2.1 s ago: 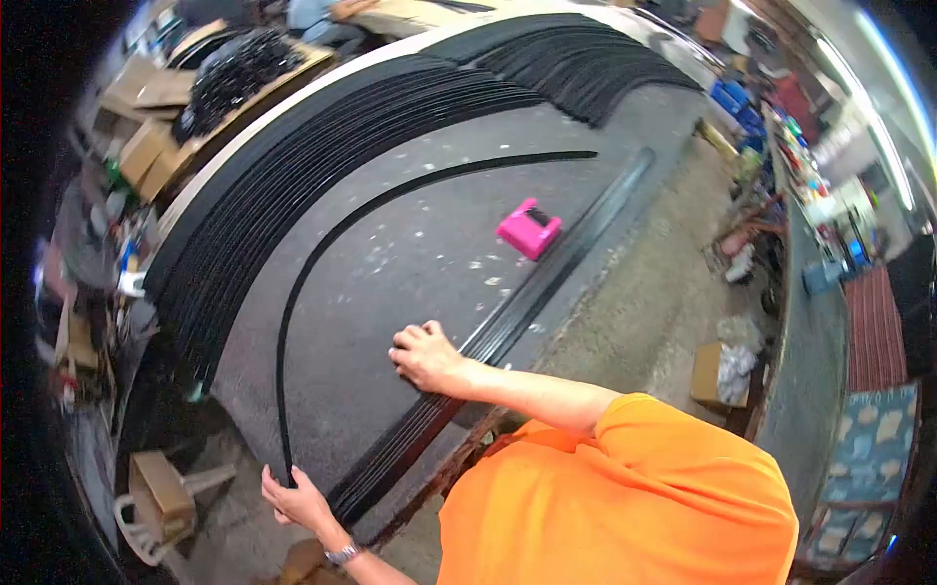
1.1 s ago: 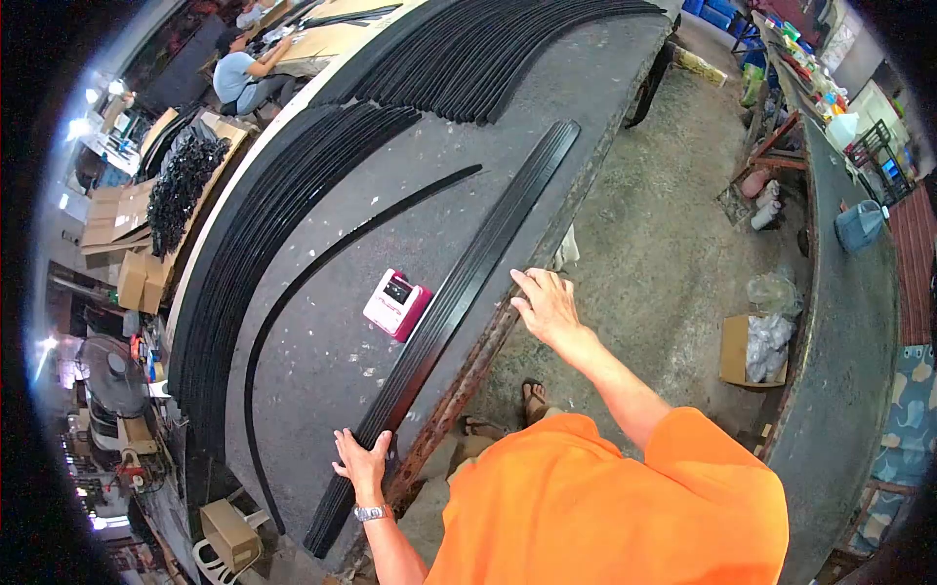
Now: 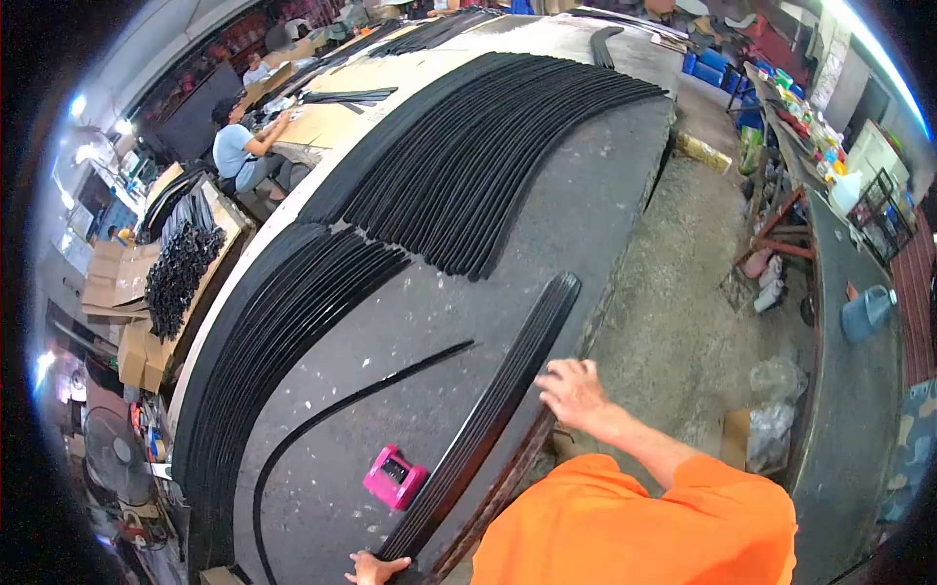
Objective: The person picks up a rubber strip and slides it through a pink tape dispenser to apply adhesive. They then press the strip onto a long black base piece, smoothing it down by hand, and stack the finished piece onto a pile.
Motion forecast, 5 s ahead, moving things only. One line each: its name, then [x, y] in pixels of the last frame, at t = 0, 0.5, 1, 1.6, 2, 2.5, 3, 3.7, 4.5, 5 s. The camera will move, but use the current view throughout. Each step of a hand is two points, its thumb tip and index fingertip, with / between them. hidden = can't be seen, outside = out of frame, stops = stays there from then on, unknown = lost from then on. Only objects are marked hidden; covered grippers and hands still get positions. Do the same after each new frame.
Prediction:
right hand: [545, 398]/[542, 384] [585, 254]/[588, 236] stops

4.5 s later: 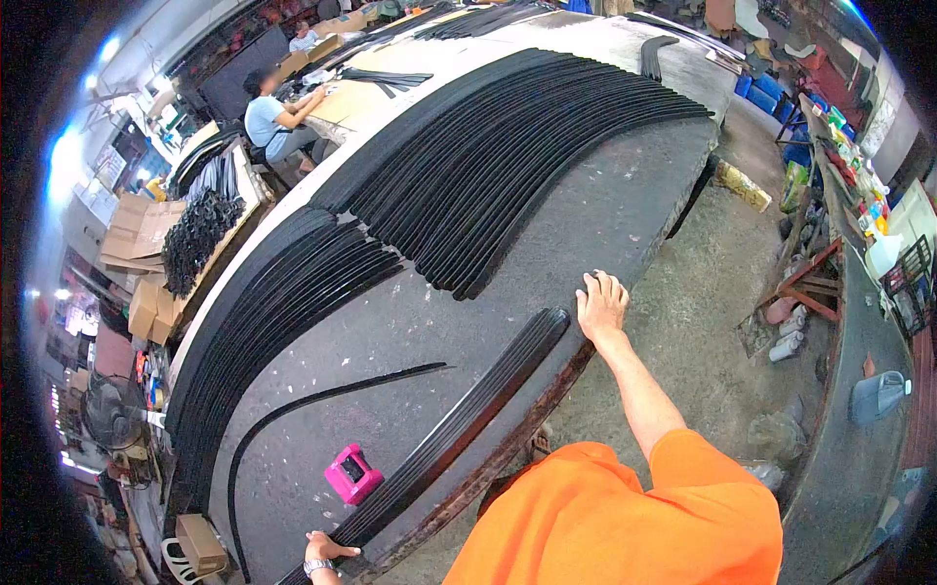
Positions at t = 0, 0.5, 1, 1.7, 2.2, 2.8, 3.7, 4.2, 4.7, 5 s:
right hand: [579, 293]/[589, 275] [579, 294]/[588, 275] [580, 294]/[588, 275] [580, 294]/[588, 275] [579, 294]/[588, 275] [580, 293]/[588, 275] [579, 296]/[583, 276] [558, 313]/[555, 293] [548, 323]/[550, 304] [543, 325]/[545, 299]

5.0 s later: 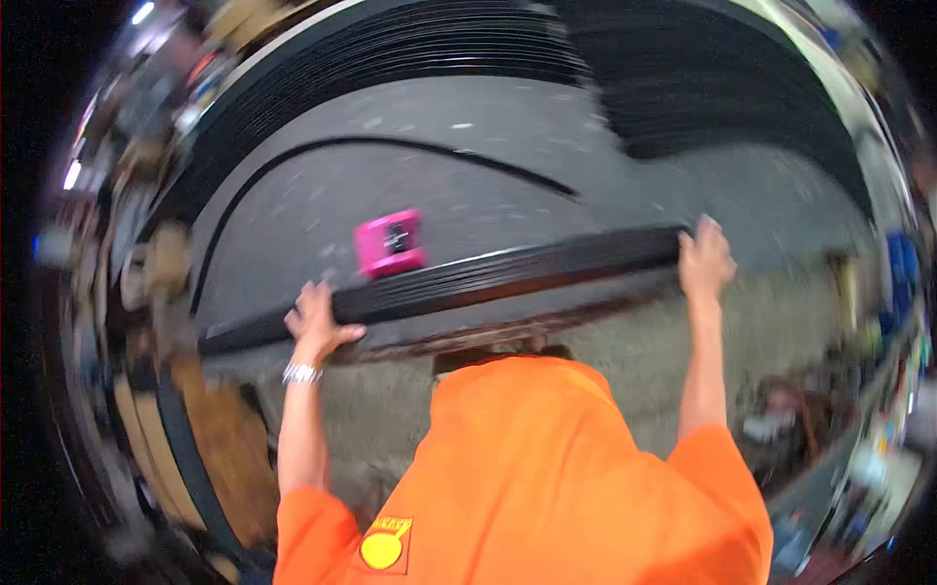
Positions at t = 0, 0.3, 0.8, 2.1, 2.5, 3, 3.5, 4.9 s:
bundle of straight black strips: [447, 285] [447, 285] [447, 285] [447, 285] [447, 285] [254, 331] [256, 328] [285, 325]
left hand: [359, 336]/[322, 284] [362, 338]/[317, 286] [357, 334]/[319, 288] [273, 343]/[263, 321] [205, 348]/[201, 337] [237, 353]/[226, 330] [236, 351]/[226, 329] [244, 352]/[235, 341]
right hand: [682, 237]/[701, 218] [606, 249]/[617, 219] [478, 237]/[488, 216] [327, 326]/[316, 295] [311, 331]/[307, 300] [262, 345]/[256, 323] [272, 341]/[267, 324] [252, 353]/[244, 340]

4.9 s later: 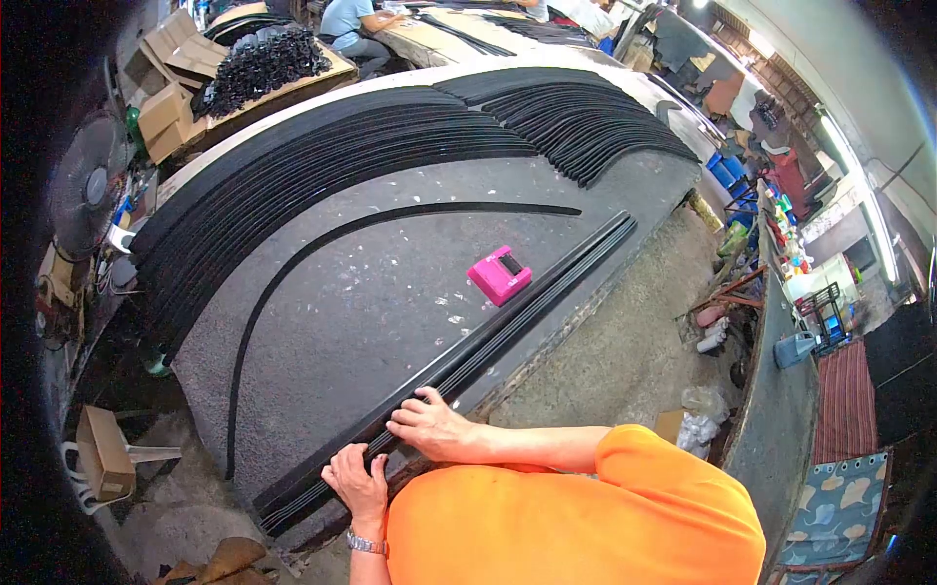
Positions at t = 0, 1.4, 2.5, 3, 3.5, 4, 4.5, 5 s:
bundle of straight black strips: [461, 366] [418, 398] [408, 405] [415, 400] [454, 365] [471, 350] [425, 384] [411, 399]
left hand: [381, 459]/[364, 448] [388, 443]/[375, 426] [376, 414]/[369, 402] [400, 412]/[404, 399] [412, 413]/[417, 399] [408, 407]/[411, 405] [400, 414]/[399, 398] [360, 409]/[357, 399]
right hand: [411, 438]/[394, 427] [443, 406]/[433, 395] [443, 404]/[433, 394] [442, 404]/[432, 393] [444, 405]/[435, 395] [441, 406]/[435, 395] [442, 403]/[432, 394] [441, 404]/[429, 390]

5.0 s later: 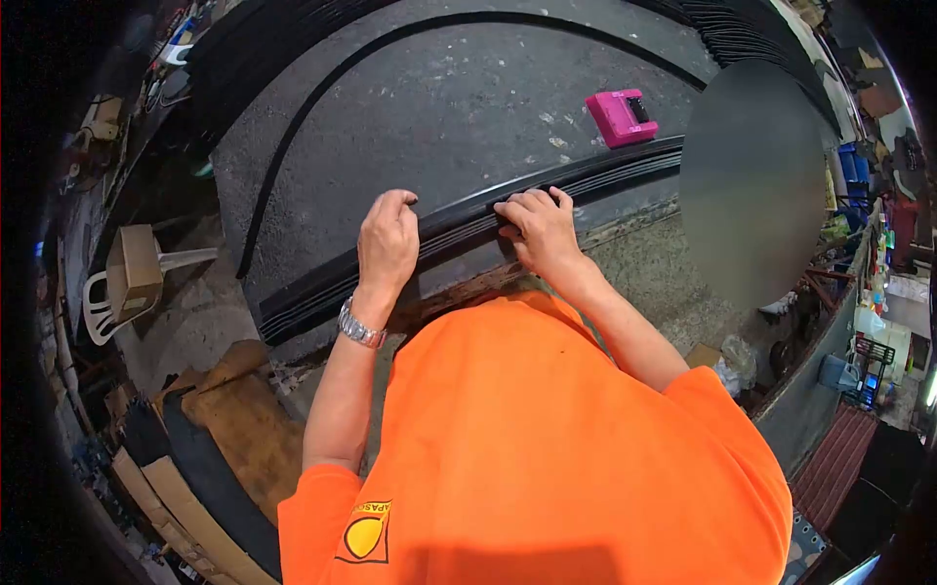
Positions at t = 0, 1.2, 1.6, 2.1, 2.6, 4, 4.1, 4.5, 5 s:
single long black rubber strip: [425, 25] [425, 25] [425, 25] [425, 25] [425, 25] [437, 19] [445, 17] [458, 16] [434, 7]
bundle of straight black strips: [476, 216] [533, 195] [463, 218] [461, 225] [592, 198] stops
left hand: [410, 211]/[410, 199] [427, 268]/[432, 247] [404, 278]/[400, 258] [299, 272]/[288, 259] [268, 221]/[235, 199] [274, 89]/[270, 80] [277, 88]/[274, 77] [265, 100]/[266, 73] [295, 101]/[275, 85]
right hand: [510, 232]/[502, 211] [508, 235]/[502, 215] [508, 234]/[496, 207] [490, 214]/[482, 185] [517, 177]/[518, 148] [641, 5]/outside [640, 6]/outside [655, 14]/outside [633, 31]/[638, 17]

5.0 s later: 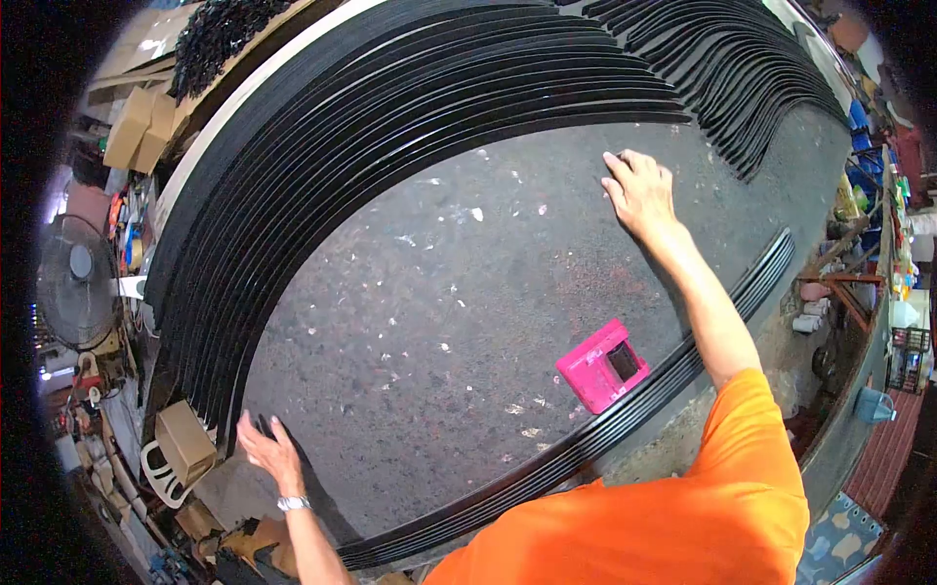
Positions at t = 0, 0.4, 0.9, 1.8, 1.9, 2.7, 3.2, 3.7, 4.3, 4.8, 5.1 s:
single long black rubber strip: [373, 190] [373, 190] [373, 190] [373, 190] [373, 190] [318, 237] [316, 233] [439, 224] stops
left hand: [270, 421]/[243, 411] [310, 452]/[289, 445] [314, 454]/[292, 449] [313, 477]/[272, 474] [271, 490]/[239, 491] [213, 443]/[203, 438] [221, 436]/[205, 422] [308, 505]/[289, 488] [479, 543]/[455, 524] [673, 516]/[687, 501] [719, 464]/[738, 447]
right hand: [608, 182]/[610, 154] [609, 191]/[616, 165] [609, 190]/[611, 168] [429, 450]/[425, 427] [429, 454]/[427, 431] [430, 454]/[428, 429] [424, 459]/[423, 435] [423, 468]/[423, 459] [509, 539]/[513, 533] [685, 489]/[699, 472] [671, 506]/[682, 495]

